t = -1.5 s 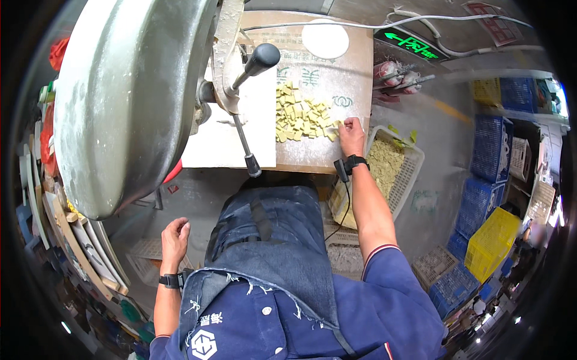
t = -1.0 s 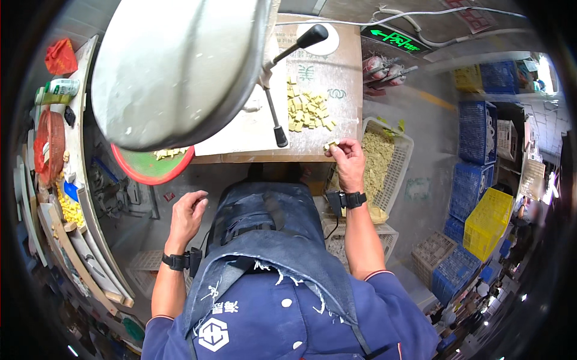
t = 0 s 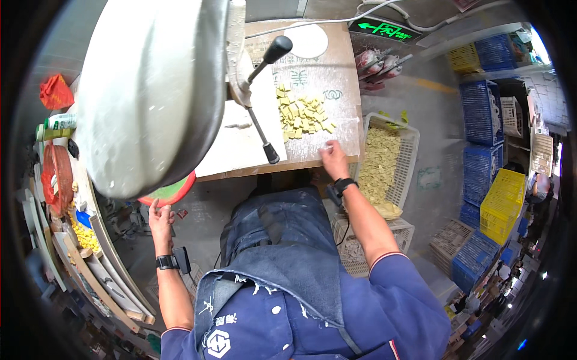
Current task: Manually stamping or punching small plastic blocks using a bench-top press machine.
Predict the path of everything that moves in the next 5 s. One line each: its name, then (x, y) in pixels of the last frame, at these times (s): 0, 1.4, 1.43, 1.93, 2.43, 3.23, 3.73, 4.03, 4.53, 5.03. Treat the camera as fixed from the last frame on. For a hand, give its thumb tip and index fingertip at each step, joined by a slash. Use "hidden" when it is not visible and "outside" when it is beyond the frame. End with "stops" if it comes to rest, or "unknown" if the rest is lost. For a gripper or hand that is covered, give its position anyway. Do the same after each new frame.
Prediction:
small yellow plastic block: hidden hidden hidden hidden hidden (243, 136) (253, 139) (246, 160) (223, 218) (219, 216)
left hand: (169, 206)/(159, 199) (241, 190)/(240, 180) (227, 198)/(228, 191) (241, 257)/(244, 256) (261, 249)/(256, 253) (252, 247)/(251, 249) (252, 250)/(252, 251) (253, 249)/(253, 250) (255, 241)/(252, 244) (231, 240)/(228, 237)
right hand: (319, 150)/(326, 144) (296, 173)/(294, 173) (305, 174)/(303, 175) (306, 184)/(308, 185) (254, 192)/(257, 189) (245, 143)/(242, 134) (254, 140)/(254, 136) (246, 160)/(248, 157) (223, 215)/(222, 215) (220, 213)/(215, 214)

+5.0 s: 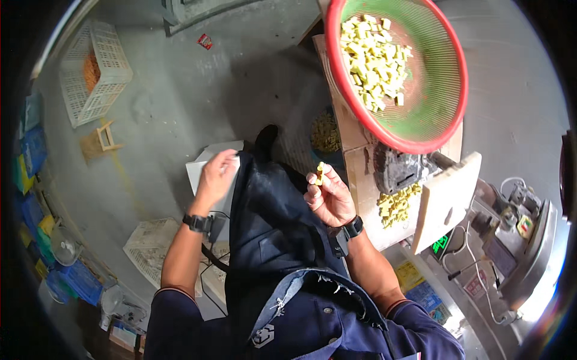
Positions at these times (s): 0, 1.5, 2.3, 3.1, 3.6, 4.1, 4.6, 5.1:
small yellow plastic block: hidden hidden (388, 212) (392, 251) (377, 197) hidden hidden hidden
small yellow plastic block: hidden hidden hidden hidden hidden (382, 212) (374, 224) (375, 247)
left hand: (233, 163)/(231, 152) (362, 165)/(366, 145) (319, 249)/(319, 235) (383, 276)/(399, 265) (375, 203)/(379, 190) (351, 164)/(351, 153) (362, 236)/(363, 228) (375, 262)/(379, 251)
right hand: (329, 178)/(322, 167) (358, 222)/(361, 222) (384, 214)/(387, 212) (392, 256)/(389, 249) (375, 229)/(373, 225) (377, 214)/(380, 214) (374, 226)/(373, 223) (377, 248)/(375, 245)

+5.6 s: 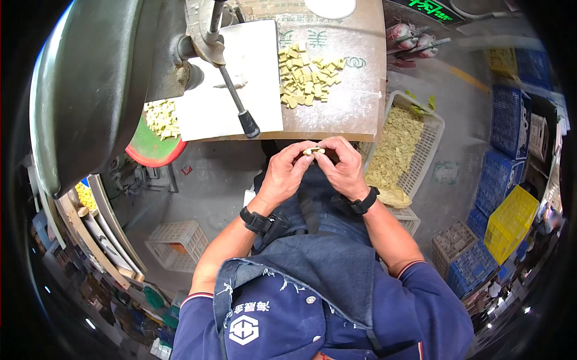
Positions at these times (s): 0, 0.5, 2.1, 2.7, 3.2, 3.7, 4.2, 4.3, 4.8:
small yellow plastic block: (313, 150) (240, 160) hidden hidden hidden hidden hidden hidden hidden
small yellow plastic block: hidden hidden (332, 131) (321, 138) (260, 150) (204, 95) (218, 79) stops
press feed handle with black knobs: (215, 49) (215, 49) (215, 49) (215, 49) (215, 49) (219, 81) (196, 94) (197, 90) (178, 107)
left hand: (310, 157)/(314, 145) (238, 164)/(242, 157) (333, 145)/(329, 127) (314, 145)/(319, 132) (258, 156)/(252, 148) (207, 102)/(197, 97) (219, 88)/(212, 83) (219, 86)/(212, 82) (210, 84)/(212, 83)
right hand: (319, 153)/(322, 144) (324, 132)/(328, 124) (339, 128)/(336, 119) (331, 138)/(329, 128) (317, 144)/(312, 134) outside outside outside outside

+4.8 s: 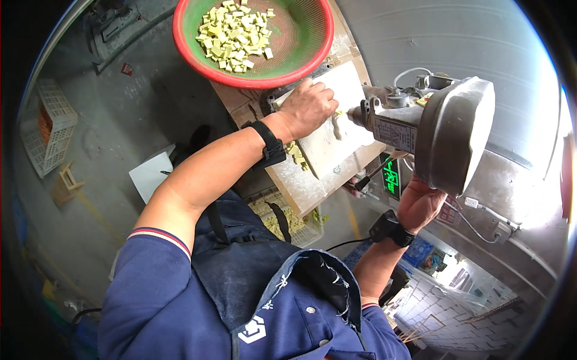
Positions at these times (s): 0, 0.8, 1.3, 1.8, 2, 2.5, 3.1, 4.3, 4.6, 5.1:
left hand: (329, 108)/(329, 108) (329, 106)/(330, 107) (329, 105)/(329, 108) (330, 106)/(328, 109) (329, 106)/(328, 109) (329, 106)/(328, 107) (328, 107)/(328, 109) (108, 149)/(109, 147) (199, 104)/(198, 104) (273, 140)/(272, 141)
right hand: (447, 181)/(446, 164) (447, 187)/(446, 174) (438, 192)/(438, 182) (418, 199)/(416, 190) (410, 199)/(408, 190) (392, 196)/(393, 188) (439, 186)/(438, 178) (320, 152)/(323, 149) (324, 173)/(328, 172) (311, 219)/(309, 211)

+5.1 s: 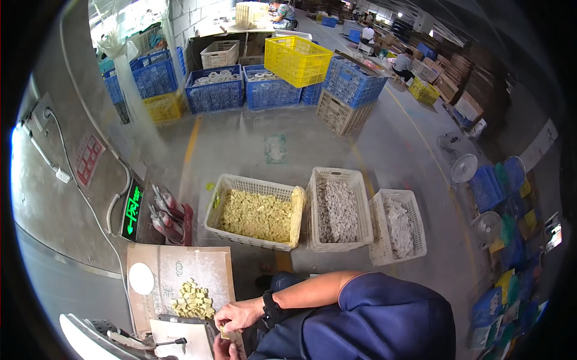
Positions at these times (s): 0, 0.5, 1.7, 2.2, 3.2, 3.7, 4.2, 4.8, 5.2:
small yellow plastic block: (225, 334) (219, 338) (223, 350) outside (182, 351) stops
press feed handle with black knobs: (147, 344) (147, 344) (147, 344) (147, 344) (147, 344) (147, 344) (157, 337) (162, 350) (163, 355)
left hand: (227, 341)/(226, 336) (224, 340)/(217, 334) (226, 354)/(217, 352) outside (186, 355)/(186, 353) stops
right hand: (227, 331)/(225, 330) (217, 335)/(216, 334) (227, 344)/(220, 344) (192, 320)/(185, 317) (185, 326)/(171, 326) (129, 290)/(127, 286) (122, 292)/(106, 289) (119, 312)/(109, 303) (122, 318)/(109, 309)

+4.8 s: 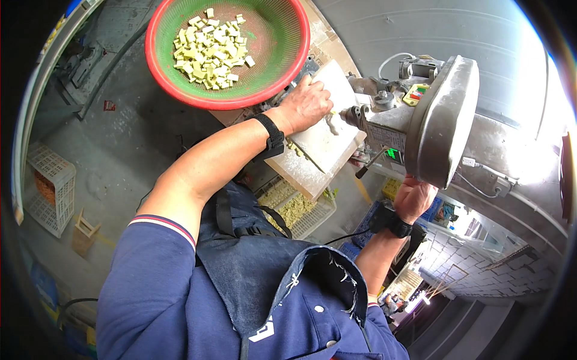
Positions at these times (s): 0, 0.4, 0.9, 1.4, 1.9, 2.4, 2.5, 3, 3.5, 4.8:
small yellow plastic block: (331, 113) (332, 113) (332, 113) (332, 113) (332, 112) (332, 112) (332, 114) (330, 112) (264, 55) hidden
press feed handle with black knobs: (385, 149) (386, 149) (385, 149) (387, 148) (390, 150) (388, 154) (389, 155) (383, 149) (356, 155) (356, 155)
left hand: (324, 106)/(320, 108) (323, 106)/(321, 108) (323, 107)/(321, 109) (324, 106)/(320, 109) (324, 108)/(321, 110) (323, 107)/(320, 109) (323, 108)/(320, 109) (322, 106)/(320, 108) (260, 63)/(261, 54) (249, 184)/(251, 176)
right hand: (433, 172)/(437, 163) (432, 175)/(440, 163) (429, 177)/(434, 168) (419, 181)/(423, 179) (406, 188)/(411, 184) (391, 192)/(399, 184) (387, 193)/(397, 185) (424, 178)/(432, 171) (379, 174)/(375, 170) (335, 174)/(337, 171)

